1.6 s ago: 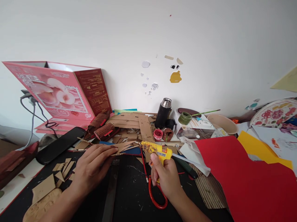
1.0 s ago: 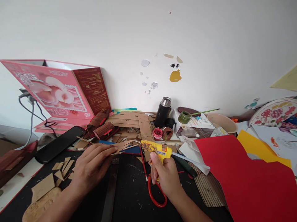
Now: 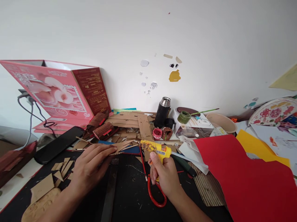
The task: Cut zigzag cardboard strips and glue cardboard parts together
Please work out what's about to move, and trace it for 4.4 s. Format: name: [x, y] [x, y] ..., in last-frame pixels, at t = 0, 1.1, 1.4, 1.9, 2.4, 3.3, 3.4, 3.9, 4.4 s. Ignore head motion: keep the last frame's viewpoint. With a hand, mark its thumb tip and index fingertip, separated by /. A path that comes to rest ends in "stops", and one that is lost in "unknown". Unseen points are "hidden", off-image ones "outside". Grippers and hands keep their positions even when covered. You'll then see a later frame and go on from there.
right hand: [152, 151]/[153, 174] [153, 150]/[152, 166] [153, 150]/[152, 167] [152, 150]/[153, 170] [153, 150]/[152, 168] [153, 150]/[153, 171] [153, 151]/[154, 171] [153, 150]/[154, 170] [153, 151]/[153, 168]

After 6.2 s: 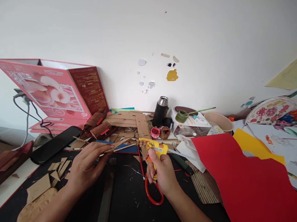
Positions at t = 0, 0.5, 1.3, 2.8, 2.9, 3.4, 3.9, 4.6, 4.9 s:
yellow hot glue gun: [155, 147] [155, 148] [155, 148] [152, 150] [153, 149] [150, 150] [145, 153] [134, 164] [123, 173]
folded zigzag cardboard piece: [116, 144] [117, 145] [117, 145] [117, 145] [117, 145] [116, 143] [114, 142] [110, 141] [106, 139]
left hand: [109, 150]/[114, 150] [109, 151]/[114, 150] [110, 151]/[114, 150] [110, 151]/[115, 150] [109, 151]/[115, 149] [108, 149]/[114, 149] [107, 148]/[112, 147] [105, 146]/[109, 146] [100, 146]/[104, 146]
right hand: [150, 148]/[153, 174] [150, 148]/[151, 174] [150, 149]/[146, 167] [146, 151]/[141, 164] [147, 150]/[141, 163] [143, 152]/[139, 165] [141, 155]/[136, 166] [131, 163]/[128, 179] [116, 174]/[118, 188]

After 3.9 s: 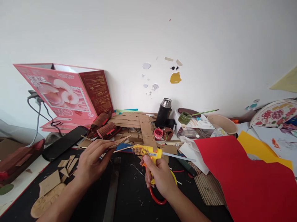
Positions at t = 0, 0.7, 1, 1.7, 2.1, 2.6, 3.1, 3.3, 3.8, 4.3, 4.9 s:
yellow hot glue gun: [149, 153] [138, 163] [127, 171] [104, 182] [110, 178] [114, 180] stops
folded zigzag cardboard piece: [119, 141] [116, 140] [112, 138] [101, 137] [100, 138] [105, 143] [133, 148] [138, 150] [137, 154] [133, 156] [132, 156]
left hand: [113, 147]/[118, 146] [111, 145]/[115, 145] [107, 144]/[111, 144] [96, 143]/[100, 142] [98, 143]/[100, 143] [100, 142]/[105, 134] [132, 153]/[135, 147] [131, 153]/[132, 134] [130, 167]/[133, 155] [125, 167]/[127, 162] [118, 163]/[122, 165]
right hand: [145, 154]/[140, 166] [136, 162]/[132, 177] [122, 171]/[123, 186] [97, 195]/[104, 199] [116, 187]/[122, 192] [127, 159]/[128, 161] [133, 156]/[135, 161] [142, 154]/[141, 157] [144, 156]/[139, 152] [142, 157]/[138, 154] [142, 157]/[138, 155]

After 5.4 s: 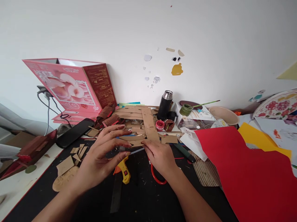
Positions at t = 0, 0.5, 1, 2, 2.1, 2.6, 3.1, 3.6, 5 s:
folded zigzag cardboard piece: [135, 142] [135, 141] [135, 141] [135, 141] [135, 141] [134, 140] [136, 145] [130, 152] [126, 161]
left hand: [127, 149]/[131, 147] [118, 142]/[122, 142] [128, 146]/[130, 146] [128, 146]/[131, 147] [128, 146]/[131, 146] [122, 142]/[126, 138] [104, 123]/[111, 135] [134, 143]/[129, 147] [132, 147]/[133, 145]
right hand: [144, 144]/[140, 143] [143, 144]/[140, 143] [142, 145]/[139, 144] [141, 145]/[138, 143] [141, 146]/[138, 143] [142, 145]/[137, 144] [141, 149]/[141, 154] [138, 149]/[136, 149] [146, 142]/[142, 144]

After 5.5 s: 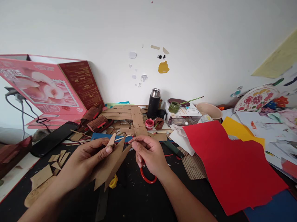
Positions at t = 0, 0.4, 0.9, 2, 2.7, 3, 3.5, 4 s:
left hand: [116, 147]/[120, 146] [115, 149]/[120, 145] [114, 151]/[118, 146] [113, 150]/[117, 145] [111, 152]/[116, 147] [113, 155]/[119, 147] [115, 153]/[119, 147] [114, 152]/[119, 148]

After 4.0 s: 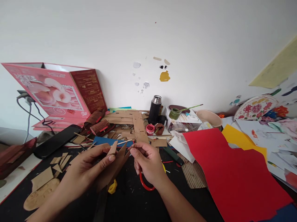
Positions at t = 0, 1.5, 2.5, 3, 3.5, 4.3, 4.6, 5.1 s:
folded zigzag cardboard piece: [112, 168] [127, 155] [118, 152] [121, 146] [115, 153] [118, 159] [116, 173] [114, 165]
left hand: [116, 156]/[120, 152] [119, 159]/[127, 154] [119, 155]/[119, 151] [123, 151]/[117, 131] [123, 146]/[116, 125] [124, 149]/[118, 124] [113, 139]/[130, 138] [102, 143]/[121, 138]
right hand: [131, 147]/[129, 151] [129, 148]/[127, 147] [120, 156]/[117, 151] [118, 160]/[115, 154] [117, 162]/[113, 162] [109, 176]/[115, 166] [119, 177]/[114, 178] [122, 168]/[113, 175]

